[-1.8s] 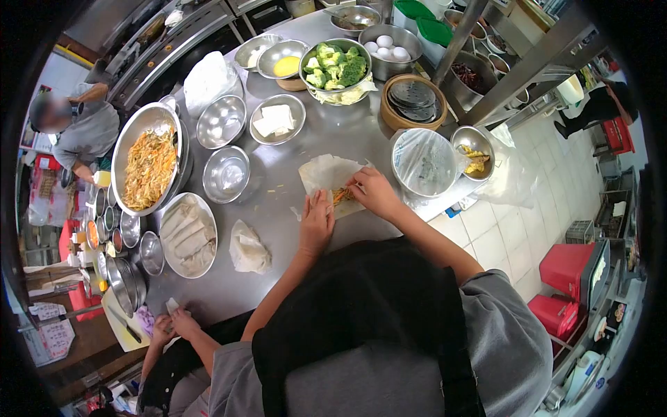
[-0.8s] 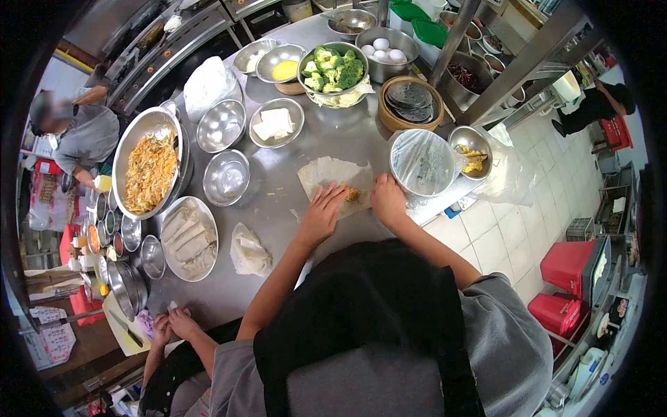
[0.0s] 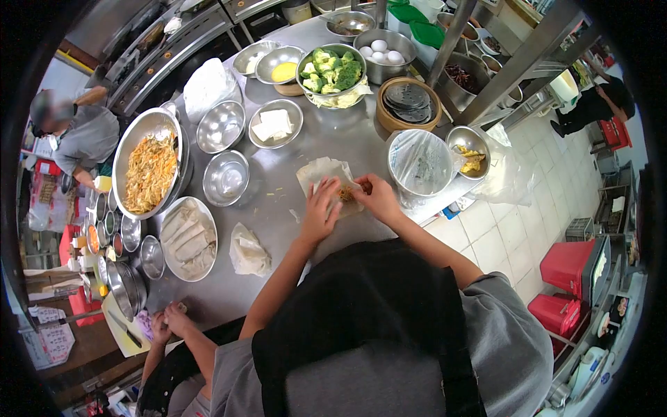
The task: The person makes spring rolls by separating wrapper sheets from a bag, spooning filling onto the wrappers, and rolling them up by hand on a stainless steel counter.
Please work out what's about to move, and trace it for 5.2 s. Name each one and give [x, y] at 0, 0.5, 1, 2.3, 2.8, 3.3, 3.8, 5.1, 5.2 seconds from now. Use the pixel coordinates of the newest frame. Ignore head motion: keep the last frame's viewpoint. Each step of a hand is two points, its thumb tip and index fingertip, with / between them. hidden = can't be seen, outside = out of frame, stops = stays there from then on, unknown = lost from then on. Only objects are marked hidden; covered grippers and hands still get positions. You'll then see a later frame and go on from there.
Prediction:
left hand: [342, 205]/[338, 183] [331, 208]/[330, 195] [328, 206]/[328, 196] [343, 223]/[338, 213] [339, 216]/[337, 213] [339, 222]/[333, 209] [328, 224]/[327, 210] [331, 213]/[336, 195] [331, 209]/[335, 195]
right hand: [354, 191]/[359, 182] [339, 199]/[341, 191] [341, 202]/[338, 198] [344, 206]/[341, 197] [350, 216]/[345, 202] [352, 211]/[345, 203] [349, 209]/[344, 200] [349, 203]/[344, 197] [350, 200]/[344, 194]

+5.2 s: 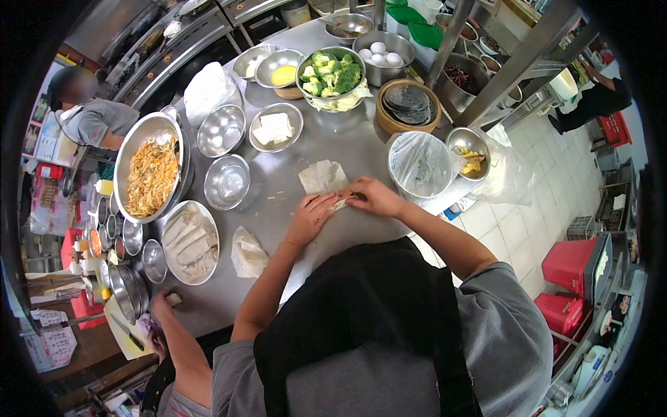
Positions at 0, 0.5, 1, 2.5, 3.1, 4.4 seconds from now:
left hand: [332, 212]/[335, 198] [329, 201]/[334, 194] [327, 197]/[334, 192] [337, 206]/[330, 187] stops
right hand: [350, 203]/[345, 197] [344, 195]/[344, 191] [347, 202]/[343, 192] [340, 188]/[334, 183] [332, 184]/[329, 181] [311, 186]/[311, 178]

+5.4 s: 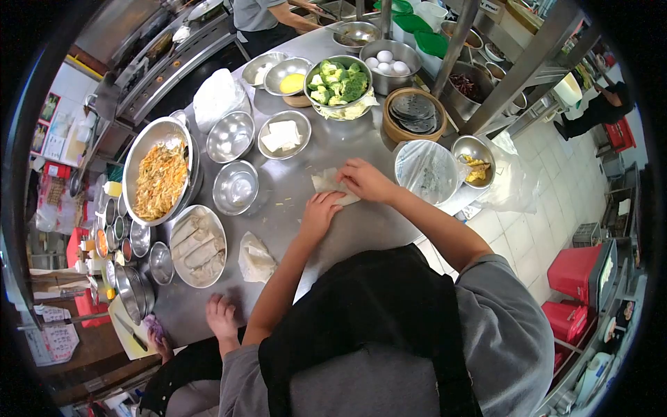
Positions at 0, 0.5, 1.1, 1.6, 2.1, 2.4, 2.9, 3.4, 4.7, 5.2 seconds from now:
left hand: [341, 208]/[343, 194] [340, 205]/[337, 192] [338, 208]/[334, 192] [335, 205]/[329, 188] [334, 204]/[330, 189] [334, 205]/[330, 186] [335, 204]/[330, 185] [337, 203]/[330, 185] [325, 200]/[321, 189] [333, 207]/[328, 193]
right hand: [345, 185]/[340, 182] [350, 207]/[344, 193] [348, 202]/[340, 190] [347, 202]/[335, 190] [347, 202]/[335, 186] [346, 201]/[335, 187] [347, 200]/[336, 185] [345, 201]/[336, 185] [249, 192]/[248, 191] [285, 174]/[273, 184]

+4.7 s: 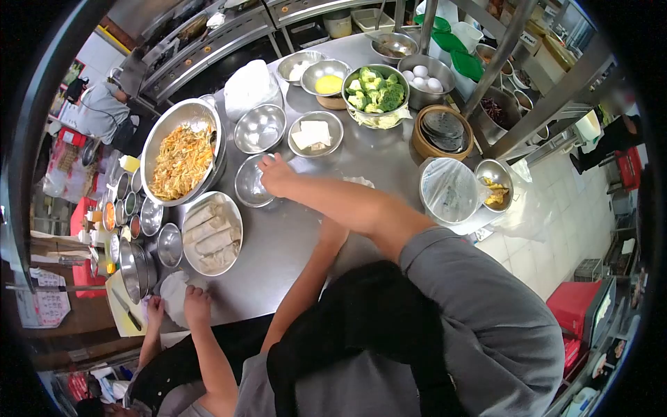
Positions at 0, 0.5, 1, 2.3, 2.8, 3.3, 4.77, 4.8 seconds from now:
spring roll wrapper with vegetable filling: [359, 183] [360, 194] stops
left hand: [351, 205]/[347, 193] [355, 212]/[353, 198] [355, 213]/[354, 200] [354, 214]/[353, 199] [354, 213]/[353, 199] [354, 212]/[354, 198] [365, 210]/[359, 194] [364, 210]/[359, 194]
right hand: [273, 186]/[272, 185] [315, 173]/[302, 181] [359, 189]/[342, 191] [331, 170]/[314, 173] [377, 184]/[355, 185] [386, 184]/[366, 187] [373, 210]/[368, 194] [373, 210]/[368, 194]

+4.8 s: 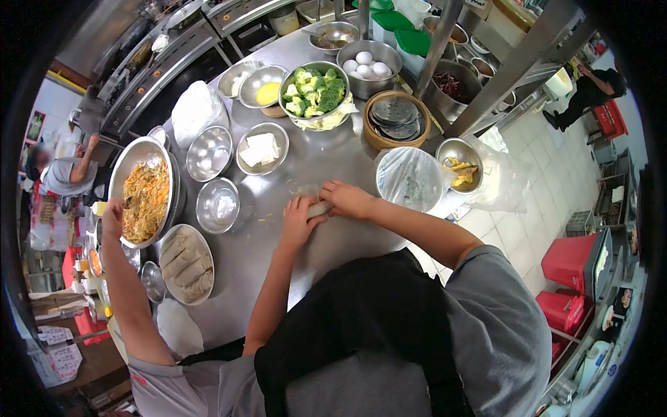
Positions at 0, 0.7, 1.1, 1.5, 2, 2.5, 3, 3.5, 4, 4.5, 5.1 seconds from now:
spring roll wrapper with vegetable filling: [317, 206] [313, 204] [313, 202] [313, 200] [314, 198] [312, 197] [311, 196] [309, 192] [308, 190] [308, 191] [314, 203]
left hand: [323, 218]/[314, 203] [318, 213]/[311, 199] [316, 211]/[310, 197] [316, 209]/[310, 194] [313, 207]/[308, 193] [310, 204]/[306, 191] [311, 203]/[306, 187] [308, 201]/[304, 185] [305, 200]/[299, 184] [305, 201]/[301, 186] [315, 214]/[307, 196]
right hand: [332, 216]/[324, 201] [329, 210]/[319, 199] [327, 207]/[317, 193] [326, 204]/[317, 193] [325, 204]/[315, 190] [324, 198]/[313, 185] [326, 197]/[315, 187] [327, 195]/[316, 184] [326, 192]/[315, 182] [327, 194]/[316, 183] [333, 204]/[321, 195]

